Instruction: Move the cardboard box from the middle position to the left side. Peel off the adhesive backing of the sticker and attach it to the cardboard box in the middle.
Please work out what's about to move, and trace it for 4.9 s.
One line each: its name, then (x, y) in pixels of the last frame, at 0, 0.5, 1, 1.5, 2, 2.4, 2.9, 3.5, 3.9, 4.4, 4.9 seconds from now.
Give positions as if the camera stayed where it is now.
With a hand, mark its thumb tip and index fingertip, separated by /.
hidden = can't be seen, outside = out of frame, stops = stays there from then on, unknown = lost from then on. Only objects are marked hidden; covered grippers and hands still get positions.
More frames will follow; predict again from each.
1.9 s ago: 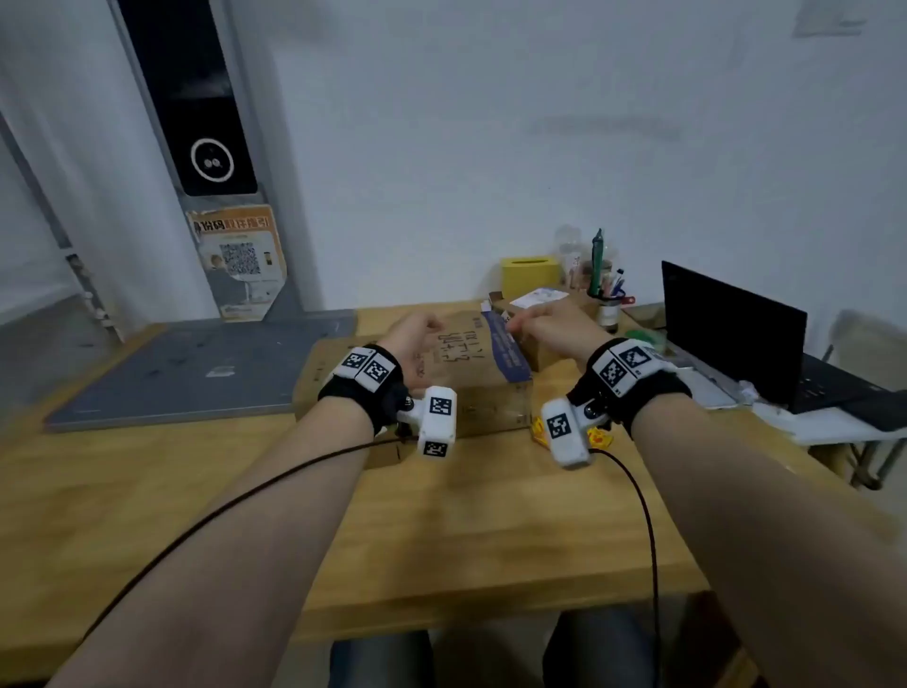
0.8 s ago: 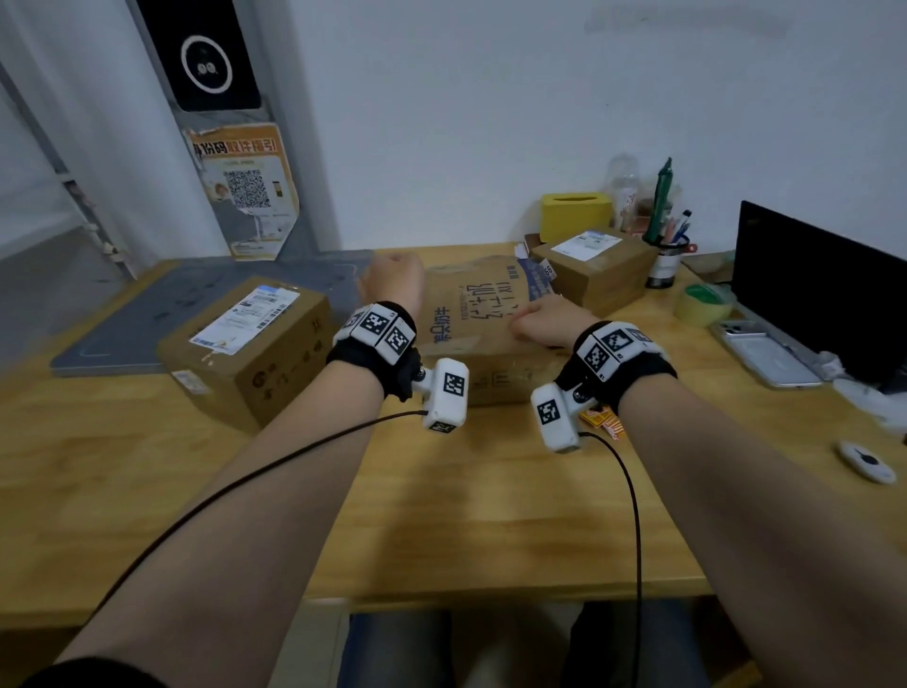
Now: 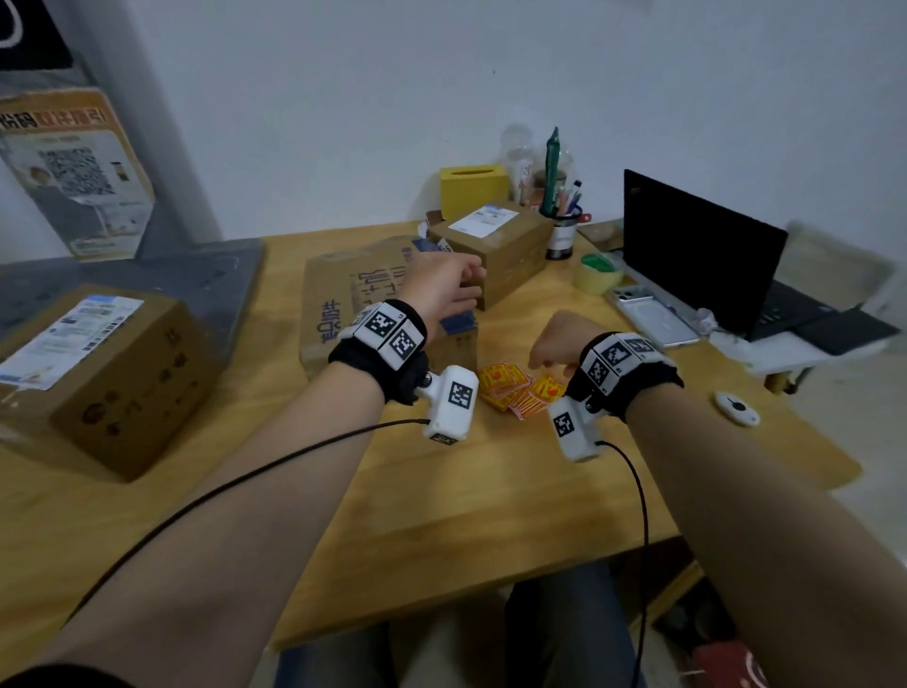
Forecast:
yellow and red fragile sticker: (546, 386) (568, 397) (507, 288) (390, 224) (376, 218) (382, 210) (388, 207) stops
left hand: (468, 270)/(483, 264) (493, 281)/(518, 268) (467, 244)/(475, 245) (381, 220)/(385, 224) (359, 218)/(341, 215) (375, 214)/(382, 206) (376, 209)/(390, 204) (378, 208)/(393, 204) (384, 207)/(392, 208) stops
right hand: (530, 366)/(549, 366) (543, 400)/(560, 383) (497, 282)/(499, 262) (394, 219)/(399, 202) (400, 222)/(398, 231) (399, 215)/(397, 222) (396, 212)/(391, 217) stops

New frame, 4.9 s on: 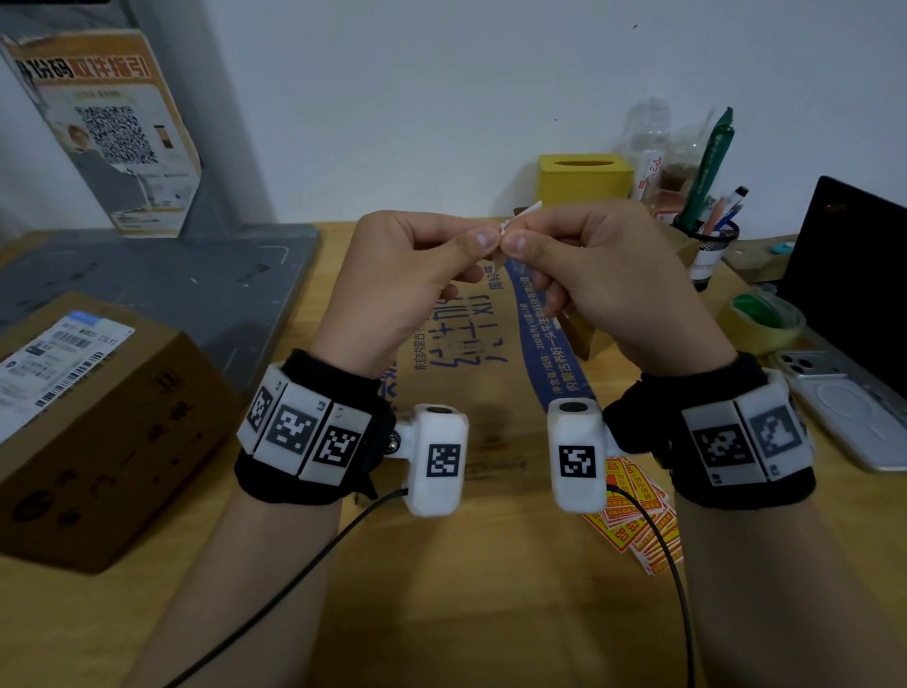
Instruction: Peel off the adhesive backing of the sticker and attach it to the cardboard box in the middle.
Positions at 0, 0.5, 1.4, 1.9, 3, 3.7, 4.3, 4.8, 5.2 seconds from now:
yellow and red fragile sticker: (502, 228) (503, 228) (495, 246) (495, 244) (491, 220) (501, 230) stops
white sticker backing paper: hidden hidden (501, 246) (506, 239) (505, 229) stops
left hand: (489, 232)/(500, 229) (488, 227)/(499, 229) (478, 236)/(495, 245) (476, 233)/(493, 246) (485, 225)/(495, 232) (481, 221)/(495, 238) (473, 227)/(494, 235) (460, 193)/(505, 226) (493, 225)/(498, 233)
right hand: (510, 233)/(498, 242) (511, 237)/(502, 251) (515, 244)/(510, 262) (522, 242)/(522, 264) (511, 222)/(510, 234) (520, 228)/(521, 239) (523, 226)/(527, 242) (527, 227)/(528, 242) (511, 223)/(515, 243)

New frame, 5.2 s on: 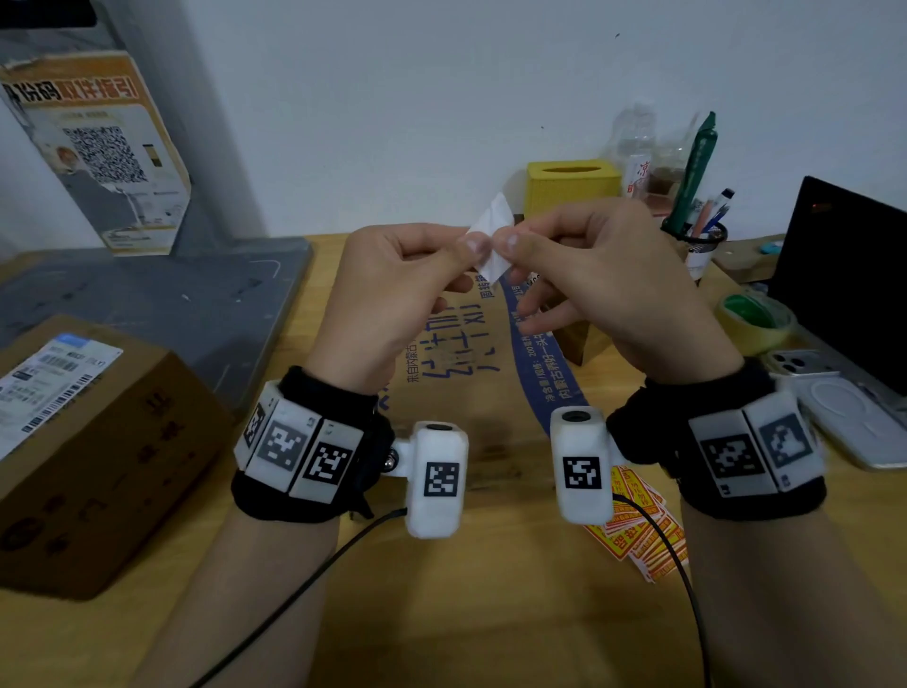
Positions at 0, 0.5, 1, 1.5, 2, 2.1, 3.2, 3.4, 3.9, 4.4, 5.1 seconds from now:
yellow and red fragile sticker: (490, 240) (494, 246) (486, 246) (494, 260) (494, 257) (494, 257) (477, 222) (472, 220) (462, 216) (355, 207) (428, 230)
white sticker backing paper: (496, 238) (500, 246) (499, 254) (507, 274) (509, 261) (510, 260) (524, 222) (526, 221) (527, 221) (597, 220) (597, 306)
left hand: (479, 237)/(485, 244) (479, 241)/(488, 254) (469, 234)/(478, 248) (481, 246)/(485, 247) (476, 246)/(482, 245) (477, 245)/(485, 244) (454, 230)/(461, 241) (449, 228)/(455, 239) (436, 222)/(444, 229) (351, 198)/(356, 211) (413, 222)/(415, 225)
right hand: (497, 234)/(502, 253) (505, 244)/(532, 267) (513, 226)/(538, 256) (503, 242)/(506, 257) (508, 235)/(515, 256) (510, 235)/(518, 256) (538, 202)/(539, 225) (541, 202)/(541, 225) (544, 202)/(542, 228) (601, 185)/(599, 209) (594, 264)/(600, 308)

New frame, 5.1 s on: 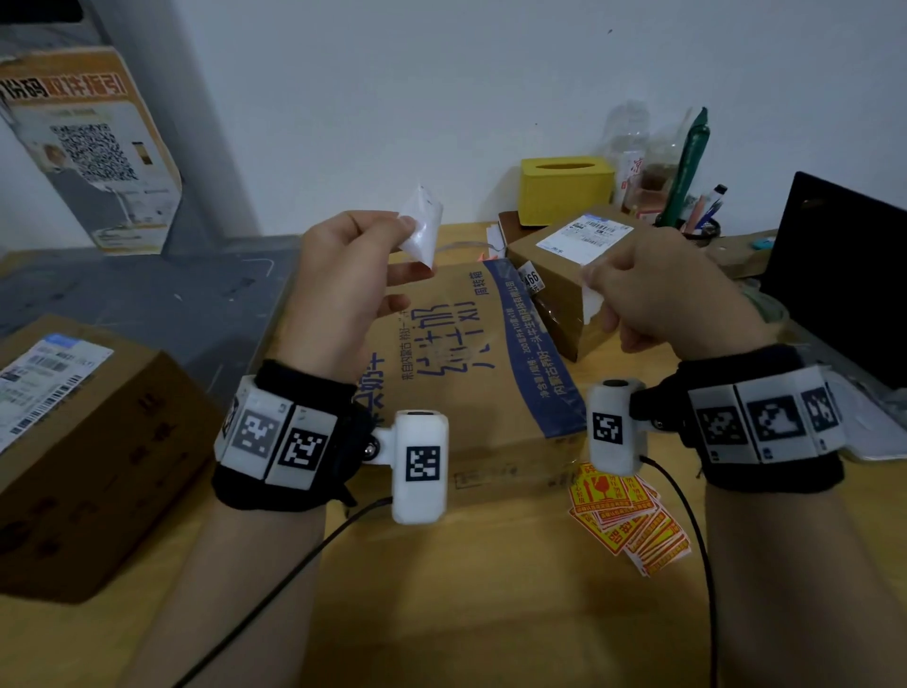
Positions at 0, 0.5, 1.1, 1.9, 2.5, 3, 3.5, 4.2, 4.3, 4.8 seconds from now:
yellow and red fragile sticker: (421, 227) (462, 245) (482, 274) (478, 355) (475, 400) (472, 406) (473, 405) (473, 409) stops
left hand: (406, 219)/(408, 222) (449, 241)/(460, 234) (495, 299)/(482, 263) (456, 372)/(463, 355) (461, 400)/(462, 391) (468, 410)/(460, 400) (472, 424)/(463, 411) (467, 432)/(450, 412) (465, 434)/(445, 415) (464, 431)/(465, 415)
right hand: (588, 260)/(594, 305) (540, 239)/(548, 270) (502, 265)/(508, 297) (500, 368)/(503, 352) (485, 405)/(493, 358) (481, 409)/(484, 366) (484, 425)/(487, 376) (474, 431)/(513, 395) (475, 429)/(510, 388) (493, 422)/(502, 418)

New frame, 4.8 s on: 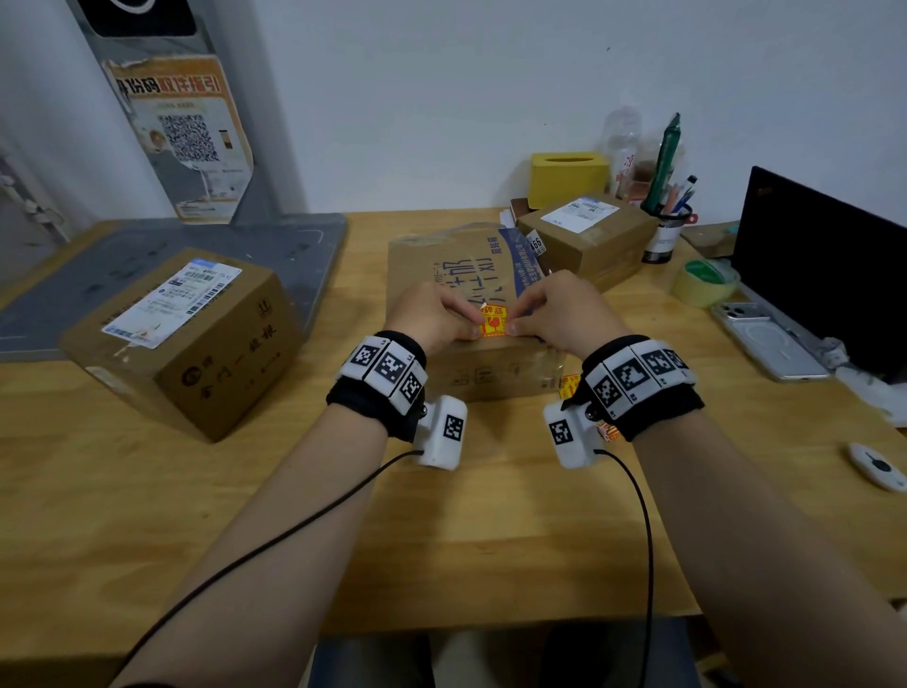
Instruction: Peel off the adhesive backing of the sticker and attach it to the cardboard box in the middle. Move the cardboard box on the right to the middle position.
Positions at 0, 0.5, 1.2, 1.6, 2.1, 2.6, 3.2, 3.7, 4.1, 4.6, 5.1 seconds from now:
cardboard milk box with blue stripe: (473, 306) (473, 306) (473, 306) (473, 306) (473, 306) (473, 306) (461, 309) (414, 214) (410, 240) (420, 250) (402, 245)
yellow and red fragile sticker: (493, 321) (489, 323) (487, 324) (484, 323) (484, 323) (484, 323) (475, 321) (429, 259) (419, 258) (422, 254) (425, 251)
left hand: (483, 333)/(484, 320) (482, 331)/(479, 315) (448, 306)/(475, 309) (448, 308)/(471, 305) (448, 309)/(472, 307) (455, 301)/(462, 306) (402, 330)/(381, 289) (361, 284)/(380, 248) (376, 267)/(387, 246) (448, 205)/(455, 192) (547, 220)/(529, 202)
right hand: (503, 329)/(510, 323) (505, 319)/(499, 312) (485, 323)/(487, 341) (479, 317)/(480, 338) (481, 312)/(477, 322) (502, 319)/(497, 324) (517, 330)/(529, 311) (491, 276)/(495, 238) (470, 277)/(473, 245) (521, 228)/(504, 228) (578, 241)/(625, 233)

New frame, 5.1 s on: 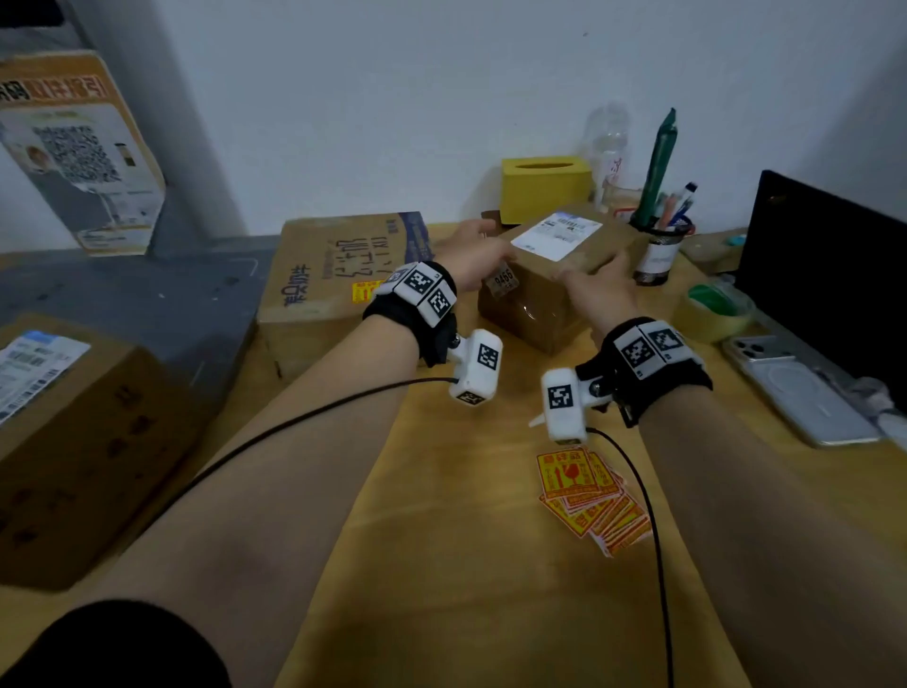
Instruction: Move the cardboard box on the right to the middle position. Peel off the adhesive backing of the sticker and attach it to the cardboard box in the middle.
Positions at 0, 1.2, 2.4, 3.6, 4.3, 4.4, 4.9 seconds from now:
small brown cardboard box with white label: (563, 274) (469, 287) (413, 437) stops
yellow and red fragile sticker: (571, 472) (571, 472) (571, 472) (541, 408) (428, 309) (437, 305) (437, 299)
left hand: (518, 250)/(496, 225) (402, 329)/(372, 299) (470, 393)/(514, 383) (476, 376)/(489, 372) (395, 321)/(406, 328) (399, 327)/(408, 334) (388, 322)/(404, 325)
right hand: (559, 271)/(617, 257) (540, 296)/(556, 254) (592, 474)/(630, 492) (541, 409)/(553, 406) (446, 273)/(438, 292) (456, 268)/(444, 285) (457, 266)/(448, 279)

